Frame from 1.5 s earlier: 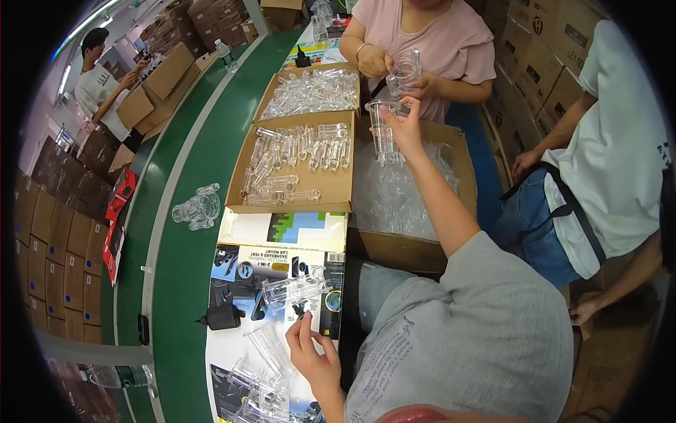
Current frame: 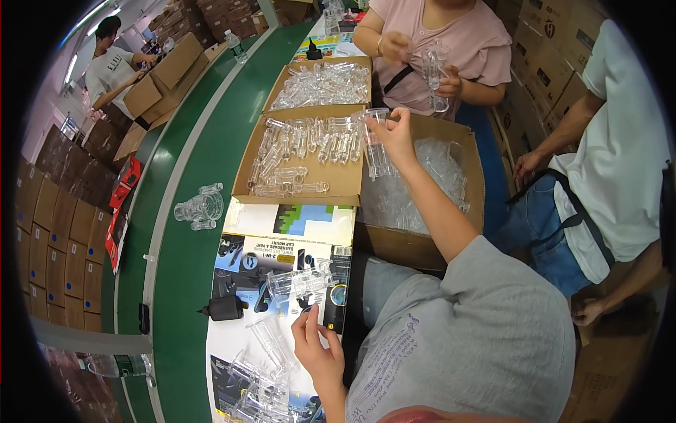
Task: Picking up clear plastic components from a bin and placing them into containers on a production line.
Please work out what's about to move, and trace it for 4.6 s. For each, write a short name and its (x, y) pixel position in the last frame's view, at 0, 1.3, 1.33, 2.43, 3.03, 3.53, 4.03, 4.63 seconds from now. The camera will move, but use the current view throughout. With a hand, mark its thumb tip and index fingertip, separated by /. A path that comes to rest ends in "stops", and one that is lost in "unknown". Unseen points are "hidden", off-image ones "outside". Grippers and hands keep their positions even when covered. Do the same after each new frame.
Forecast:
clear plastic flanged tube insert: (378, 144) (306, 217) stops
clear plastic rocket-shaped body: (200, 207) (200, 207) (200, 207) (234, 245) stops
left hand: (323, 331)/(315, 307) (343, 323)/(341, 304) (344, 323)/(341, 304) (344, 322)/(343, 305) (330, 319)/(326, 301) (325, 318)/(323, 302) stops
right hand: (367, 120)/(388, 114) (258, 253)/(245, 245) (247, 247)/(238, 239) (251, 246)/(250, 250) (422, 155)/(415, 148) (430, 184)/(435, 178) (424, 197)/(432, 178) (419, 193)/(432, 172)

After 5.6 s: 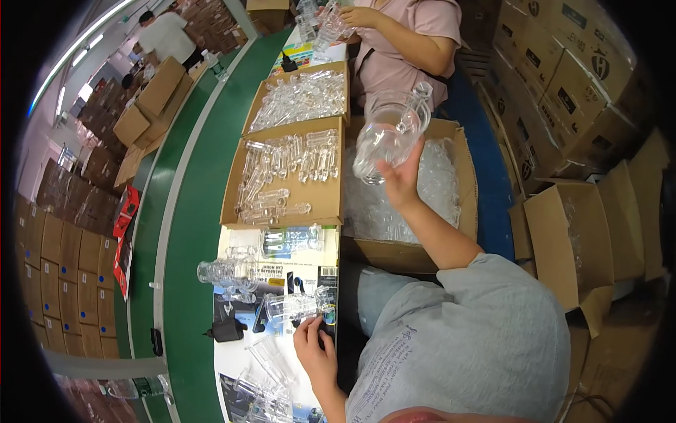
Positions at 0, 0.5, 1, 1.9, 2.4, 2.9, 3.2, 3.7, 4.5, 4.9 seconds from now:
clear plastic rocket-shaped body: (391, 132) (368, 211) (362, 218) (308, 223) (306, 223) (303, 215) (299, 226) (290, 261) (298, 285) (278, 282)
right hand: (386, 151)/(407, 118) (342, 215)/(333, 186) (329, 246)/(343, 180) (321, 258)/(321, 193) (320, 258)/(321, 192) (317, 253)/(316, 189) (315, 256)/(307, 196) (305, 292)/(293, 238) (315, 306)/(298, 257) (298, 298)/(277, 255)

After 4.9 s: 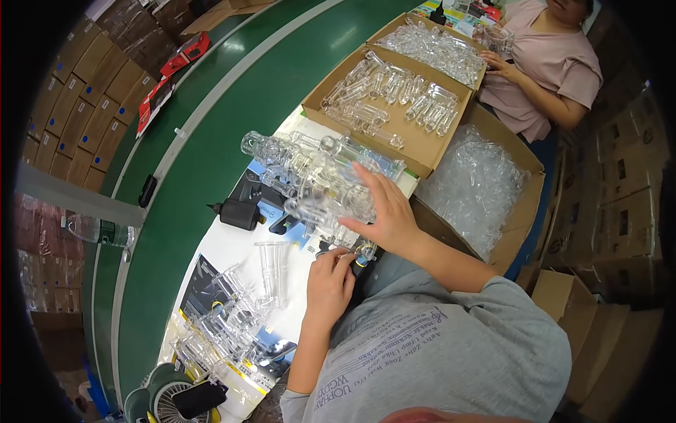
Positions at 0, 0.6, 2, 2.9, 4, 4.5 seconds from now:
clear plastic rocket-shaped body: hidden hidden hidden hidden (511, 149) (459, 141)
left hand: (349, 270)/(354, 257) (348, 270)/(352, 258) (338, 269)/(341, 266) (343, 268)/(347, 264) unknown
right hand: (346, 222)/(357, 168) (352, 219)/(354, 167) (489, 235)/(482, 208) (487, 221)/(484, 213) (507, 169)/(514, 156) (473, 161)/(433, 141)

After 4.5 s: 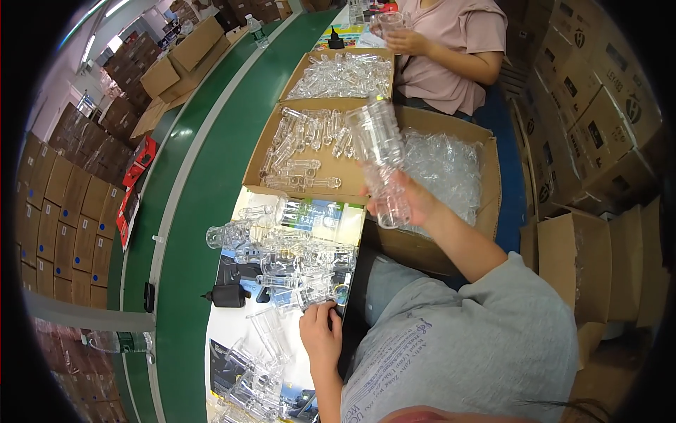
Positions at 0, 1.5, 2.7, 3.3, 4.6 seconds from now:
clear plastic rocket-shaped body: (380, 159) (321, 215) (321, 215) (320, 215) (362, 181)
right hand: (397, 172)/(361, 169) (340, 255)/(325, 214) (338, 257)/(331, 223) (338, 257)/(330, 221) (360, 215)/(350, 188)

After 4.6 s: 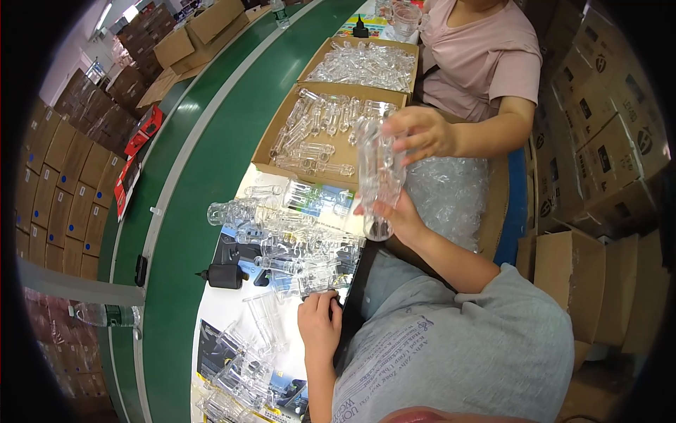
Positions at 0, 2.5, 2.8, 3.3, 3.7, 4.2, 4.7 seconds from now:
clear plastic rocket-shaped body: (379, 171) (423, 49) (416, 55) (390, 141) (363, 203) (359, 204) (356, 200)
right hand: (375, 206)/(365, 178) (427, 90)/(459, 80) (403, 103)/(409, 94) (387, 174)/(404, 144) (378, 187)/(396, 162) (379, 186)/(393, 156) (378, 187)/(391, 159)

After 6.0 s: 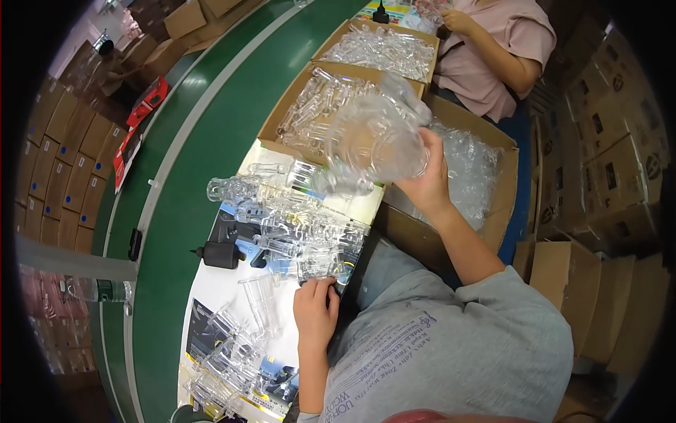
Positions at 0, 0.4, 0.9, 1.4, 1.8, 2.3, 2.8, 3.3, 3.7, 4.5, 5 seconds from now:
clear plastic rocket-shaped body: (378, 137) (327, 151) (312, 143) (323, 138) stops
clear plastic flanged tube insert: (304, 263) (304, 263) (304, 263) (304, 263) (302, 266) (314, 279) (354, 219) (352, 224) (353, 226) (361, 216) (359, 236)
left hand: (331, 289)/(332, 283) (332, 289)/(333, 283) (331, 290)/(331, 285) (339, 290)/(331, 300) (344, 296)/(334, 310) stops
right hand: (392, 167)/(416, 135) (360, 180)/(371, 146) (343, 178)/(344, 146) (333, 244)/(329, 226) (327, 278)/(319, 266) (343, 287)/(342, 264) (349, 244)/(321, 211) (334, 251)/(322, 215) (335, 253)/(324, 215) (343, 230)/(328, 215) (337, 248)/(328, 222)

